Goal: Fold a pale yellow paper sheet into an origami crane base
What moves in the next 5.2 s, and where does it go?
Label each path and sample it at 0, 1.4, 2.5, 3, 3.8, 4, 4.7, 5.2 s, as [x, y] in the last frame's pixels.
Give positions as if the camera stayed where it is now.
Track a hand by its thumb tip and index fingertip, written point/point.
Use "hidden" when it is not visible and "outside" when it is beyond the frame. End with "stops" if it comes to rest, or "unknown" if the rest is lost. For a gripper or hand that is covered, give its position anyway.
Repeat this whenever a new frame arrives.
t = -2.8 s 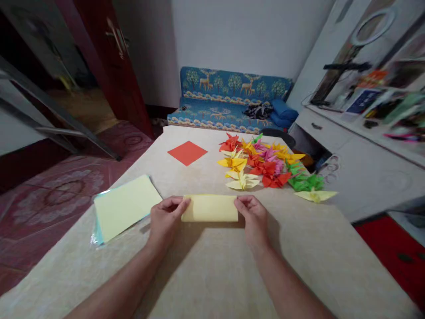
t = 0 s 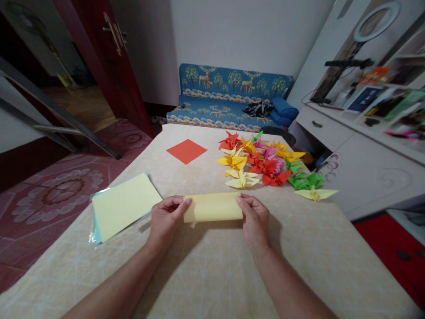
pale yellow folded paper sheet: [212, 207] [212, 209] [214, 209] [225, 214] [235, 217] [237, 217] [236, 220] [245, 209]
left hand: [190, 201]/[188, 205] [192, 201]/[190, 202] [193, 201]/[192, 203] [203, 227]/[208, 231] [228, 225]/[226, 225] [227, 224]/[237, 214] [225, 233]/[240, 214] [228, 232]/[238, 215]
right hand: [239, 199]/[240, 204] [235, 201]/[237, 195] [235, 200]/[237, 199] [253, 215]/[246, 218] [260, 220]/[250, 221] [263, 221]/[250, 222] [246, 217]/[235, 213] [215, 230]/[224, 197]

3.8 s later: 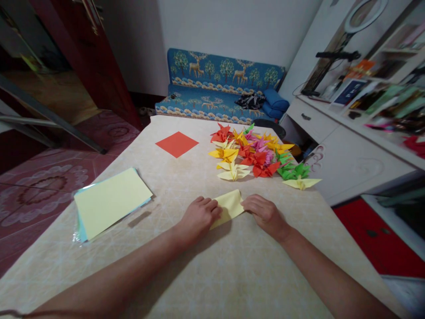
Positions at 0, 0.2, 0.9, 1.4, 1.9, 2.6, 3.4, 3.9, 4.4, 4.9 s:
pale yellow folded paper sheet: [226, 207] [228, 207] [227, 210] [236, 200] [220, 210] [224, 213] [218, 201] [217, 198] [221, 201] [222, 204]
left hand: [220, 216]/[217, 216] [218, 215]/[228, 204] [216, 223]/[231, 204] [220, 222]/[229, 206] [205, 208]/[202, 211] [211, 209]/[209, 207] [201, 181]/[216, 194] [205, 188]/[203, 187] [224, 187]/[228, 181] [225, 189]/[222, 185]
right hand: [250, 209]/[241, 210] [253, 210]/[241, 212] [237, 207]/[226, 204] [206, 221]/[215, 189] [233, 199]/[232, 188] [242, 187]/[237, 184] [241, 187]/[241, 195] [235, 190]/[237, 200] [231, 191]/[233, 200] [236, 190]/[235, 200]

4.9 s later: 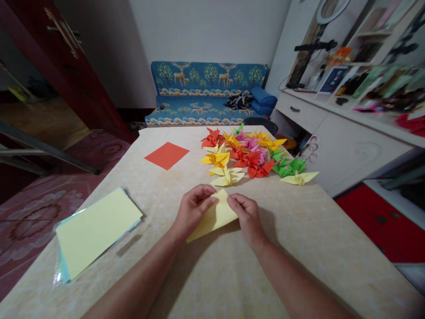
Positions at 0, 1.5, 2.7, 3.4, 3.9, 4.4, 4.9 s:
pale yellow folded paper sheet: [216, 215] [214, 219] [214, 219] [216, 202] [216, 204] [216, 208] [214, 211]
left hand: [217, 199]/[215, 195] [218, 203]/[219, 206] [217, 205]/[218, 206] [193, 191]/[194, 192] [194, 192]/[190, 193] [196, 196]/[190, 193] [193, 204]/[198, 204]
right hand: [229, 198]/[230, 209] [228, 203]/[227, 209] [226, 203]/[227, 208] [242, 192]/[242, 194] [241, 192]/[240, 194] [237, 193]/[237, 199] [236, 200]/[237, 205]

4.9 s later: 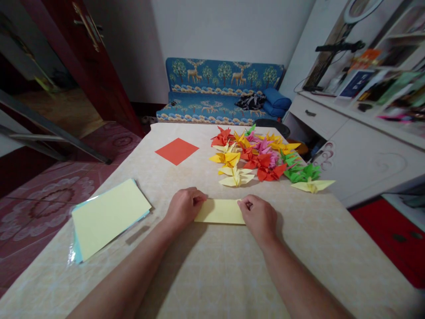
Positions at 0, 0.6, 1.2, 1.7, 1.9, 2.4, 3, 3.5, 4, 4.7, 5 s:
pale yellow folded paper sheet: [221, 211] [223, 211] [218, 211] [230, 213] [229, 213] [222, 212] [235, 212] [221, 213] [221, 210] [225, 213] [227, 214]
left hand: [201, 201]/[206, 202] [207, 204]/[211, 209] [227, 201]/[222, 198] [223, 199]/[223, 199] [220, 201]/[220, 201] [215, 224]/[216, 205] [210, 224]/[209, 211] [212, 224]/[218, 206] [239, 225]/[240, 209] [227, 236]/[225, 202] [218, 222]/[225, 203]
right hand: [243, 201]/[244, 206] [243, 203]/[244, 207] [243, 203]/[244, 207] [242, 203]/[244, 208] [243, 203]/[244, 207] [242, 203]/[244, 205] [205, 193]/[201, 185] [238, 199]/[234, 197] [253, 201]/[250, 202] [253, 219]/[239, 204] [247, 227]/[229, 208]

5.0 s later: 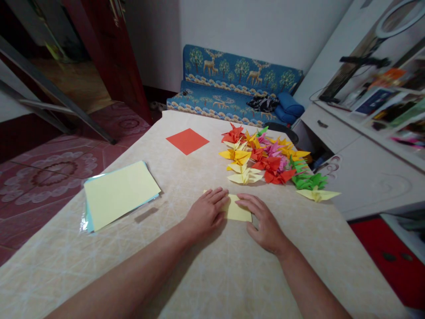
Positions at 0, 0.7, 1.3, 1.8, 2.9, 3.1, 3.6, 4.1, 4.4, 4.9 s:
pale yellow folded paper sheet: [233, 208] [231, 207] [229, 197] [209, 190] [225, 199] [225, 200] [229, 196] [224, 184] [227, 187] [231, 190]
left hand: [224, 214]/[233, 198] [224, 201]/[229, 197] [205, 178]/[199, 166] [208, 180]/[212, 180] [222, 190]/[228, 194] [226, 196]/[232, 197] [219, 188]/[222, 178] [221, 190]/[221, 192] [223, 193]/[221, 195] [223, 195]/[222, 199]
right hand: [251, 223]/[237, 203] [240, 208]/[240, 195] [237, 196]/[238, 197] [232, 194]/[225, 190] [231, 196]/[230, 197] [230, 197]/[230, 198] [236, 193]/[238, 196] [230, 196]/[235, 190] [229, 195]/[232, 201] [233, 193]/[233, 189]

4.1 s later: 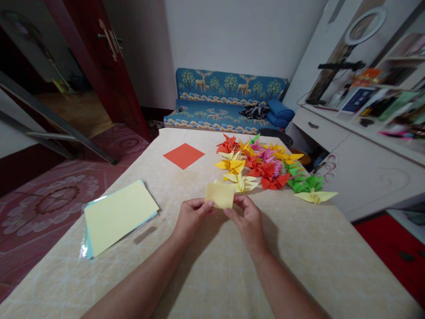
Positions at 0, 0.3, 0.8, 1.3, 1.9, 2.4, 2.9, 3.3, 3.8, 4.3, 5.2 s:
pale yellow folded paper sheet: [220, 196] [223, 198] [227, 201] [226, 205] [224, 207] stops
left hand: [217, 202]/[217, 204] [218, 205]/[217, 207] [219, 207]/[219, 211] [217, 204]/[219, 204] [215, 202]/[216, 208] [215, 203]/[215, 210] [214, 204]/[210, 213] [214, 203]/[203, 197] [211, 201]/[202, 192] [211, 202]/[203, 195] [219, 207]/[215, 193]
right hand: [226, 207]/[231, 201] [226, 206]/[229, 212] [228, 204]/[229, 199] [234, 202]/[231, 202] [233, 203]/[233, 211] [233, 204]/[234, 213] [231, 205]/[236, 215] [231, 205]/[234, 214] [242, 199]/[240, 201] [232, 202]/[236, 194] [233, 203]/[235, 215]

